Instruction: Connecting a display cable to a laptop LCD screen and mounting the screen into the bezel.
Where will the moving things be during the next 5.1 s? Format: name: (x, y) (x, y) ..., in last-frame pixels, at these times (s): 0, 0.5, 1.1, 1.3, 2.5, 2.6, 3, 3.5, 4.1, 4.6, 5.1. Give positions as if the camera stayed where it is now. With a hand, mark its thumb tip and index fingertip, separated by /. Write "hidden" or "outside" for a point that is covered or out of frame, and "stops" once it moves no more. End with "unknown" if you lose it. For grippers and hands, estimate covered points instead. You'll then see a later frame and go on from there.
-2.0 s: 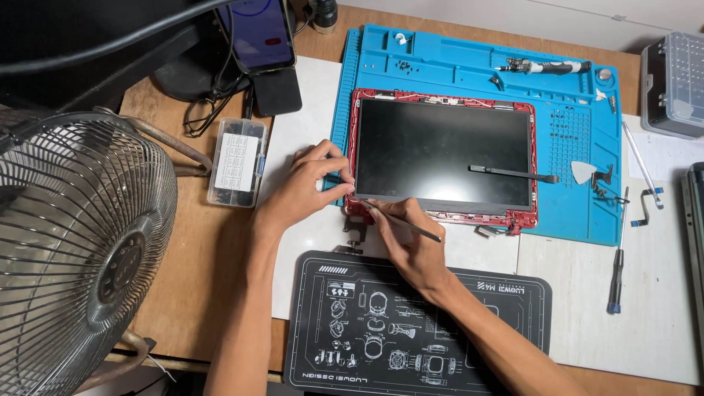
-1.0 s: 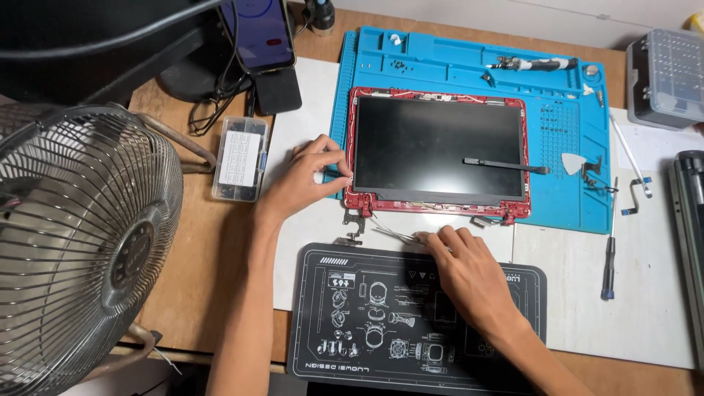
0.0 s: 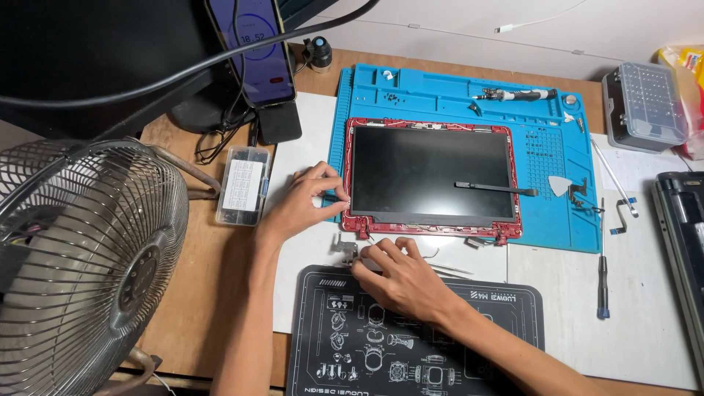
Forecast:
metal laptop hinge: (348, 252) (349, 244) (378, 220) (378, 221) (356, 223) (356, 223) (354, 225) stops
left hand: (346, 205)/(341, 201) (347, 206)/(341, 202) (346, 206)/(342, 203) (346, 206)/(343, 203) (332, 199)/(342, 200) (333, 199)/(343, 201) (342, 204)/(343, 202) (346, 206)/(343, 202) (349, 210)/(344, 202) (338, 203)/(343, 202) (337, 207)/(348, 202)
right hand: (364, 272)/(360, 269) (366, 259)/(358, 257) (385, 235)/(383, 235) (383, 237)/(382, 235) (363, 237)/(359, 240) (363, 236)/(359, 239) (362, 238)/(359, 241) (362, 239)/(357, 241) (367, 243)/(364, 244) stops

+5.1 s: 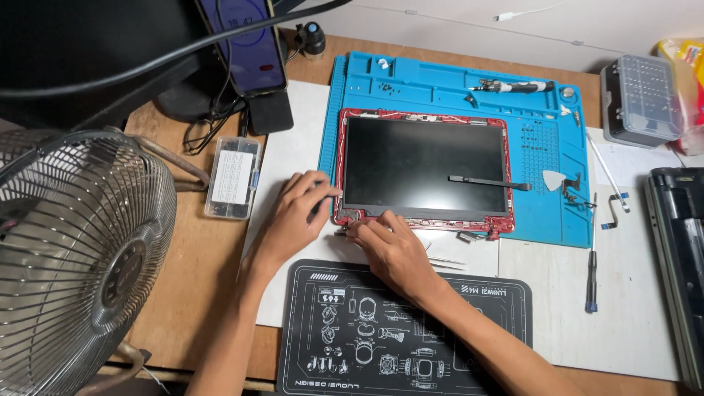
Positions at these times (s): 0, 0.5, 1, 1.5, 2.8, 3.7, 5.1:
black screwdriver with blue cap: (592, 270) (592, 270) (592, 270) (592, 270) (669, 164) (645, 165) (653, 168)
left hand: (329, 201)/(340, 196) (328, 225)/(356, 219) (324, 223)/(354, 214) (328, 224)/(354, 223) (318, 226)/(353, 216) (321, 224)/(352, 217) (310, 228)/(346, 200)
right hand: (355, 235)/(358, 243) (358, 235)/(358, 240) (350, 249)/(355, 240) (486, 230)/(490, 218) outside (660, 167)/(672, 170) (675, 169)/(691, 174)

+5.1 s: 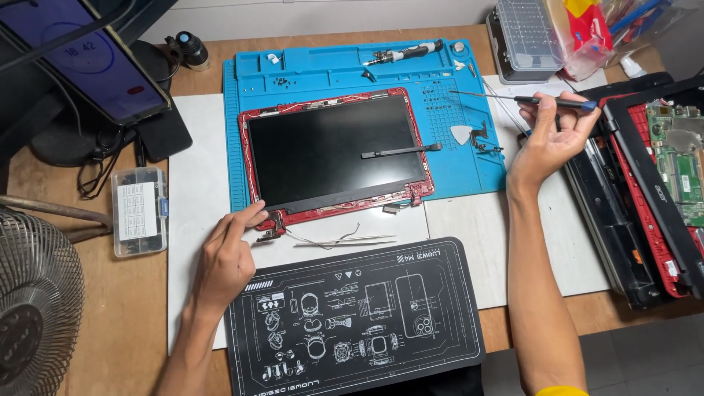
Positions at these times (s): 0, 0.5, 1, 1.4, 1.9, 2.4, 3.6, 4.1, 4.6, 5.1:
black screwdriver with blue cap: (537, 100) (543, 104) (539, 104) (537, 104) (534, 104) (470, 115) (346, 183) (342, 185) stops
left hand: (231, 240)/(259, 203) (233, 240)/(262, 206) (230, 241)/(263, 206) (229, 241)/(264, 207) (232, 242)/(263, 207) (254, 224)/(261, 205) (268, 225)/(266, 224) stops
right hand: (552, 97)/(567, 98) (561, 100)/(574, 96) (557, 99)/(568, 100) (555, 99)/(568, 99) (552, 98)/(564, 100) (488, 110)/(502, 108) (363, 178)/(369, 165) (360, 180)/(367, 167) stops

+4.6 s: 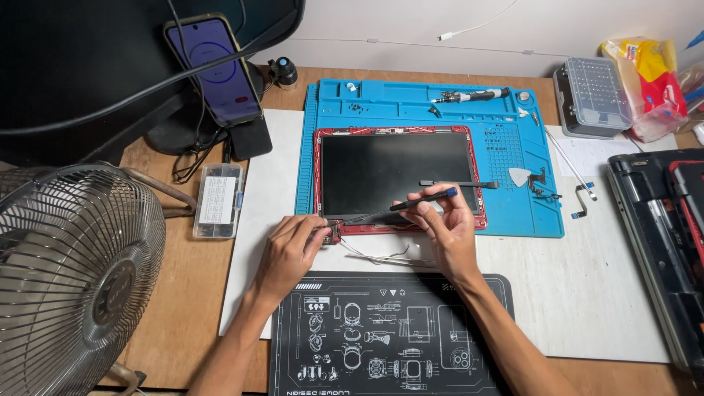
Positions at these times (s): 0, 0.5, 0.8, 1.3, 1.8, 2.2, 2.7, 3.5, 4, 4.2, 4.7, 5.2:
black screwdriver with blue cap: (407, 205) (407, 206) (404, 209) (414, 205) (408, 207) (407, 208) (411, 202) (366, 192) (325, 186) (322, 187) (319, 173) (321, 175)
right hand: (421, 203)/(428, 191) (418, 205)/(427, 193) (415, 209)/(423, 198) (426, 202)/(434, 189) (420, 205)/(427, 192) (419, 205)/(425, 192) (424, 200)/(432, 188) (360, 203)/(385, 181) (330, 192)/(332, 170) (328, 191)/(328, 169) (318, 181)/(325, 156) (314, 186)/(326, 163)

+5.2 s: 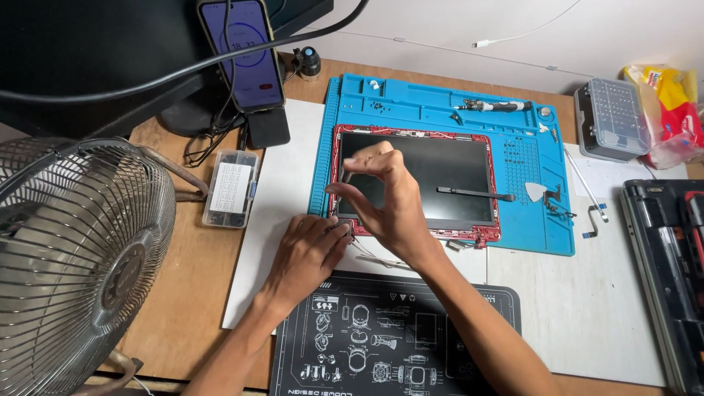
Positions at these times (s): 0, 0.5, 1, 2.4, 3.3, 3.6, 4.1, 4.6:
black screwdriver with blue cap: (347, 176) (349, 177) (354, 176) (506, 172) (615, 198) (607, 194) (553, 196) (508, 208)
left hand: (350, 240)/(348, 229) (351, 239)/(350, 229) (351, 240)/(350, 230) (364, 244)/(356, 225) (430, 233)/(430, 214) (428, 235)/(426, 216) (423, 226)/(419, 209) (423, 228)/(422, 215)
right hand: (337, 187)/(354, 165) (352, 182)/(359, 164) (344, 186)/(360, 166) (513, 171)/(525, 160) (624, 201)/(637, 200) (617, 195)/(631, 194) (566, 196)/(573, 188) (520, 209)/(526, 198)

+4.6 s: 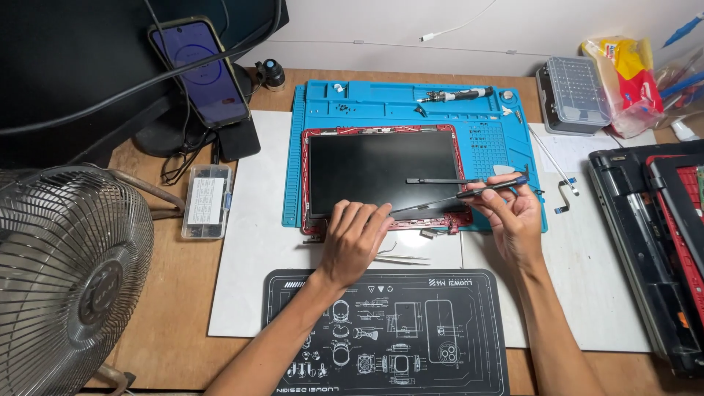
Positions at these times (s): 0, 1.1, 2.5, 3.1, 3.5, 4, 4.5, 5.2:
black screwdriver with blue cap: (475, 192) (472, 193) (471, 196) (470, 193) (470, 165) (343, 164) (328, 175) (328, 177)
left hand: (392, 220)/(389, 208) (394, 220)/(386, 206) (390, 217)/(385, 217) (393, 220)/(386, 213) (336, 173)/(329, 165) (323, 199)/(306, 148) (322, 217)/(312, 154) (325, 219)/(317, 161)
right hand: (486, 192)/(491, 181) (485, 192)/(490, 181) (481, 193)/(485, 187) (480, 193)/(484, 181) (479, 162)/(505, 138) (344, 168)/(355, 134) (332, 186)/(336, 157) (330, 185)/(334, 157)

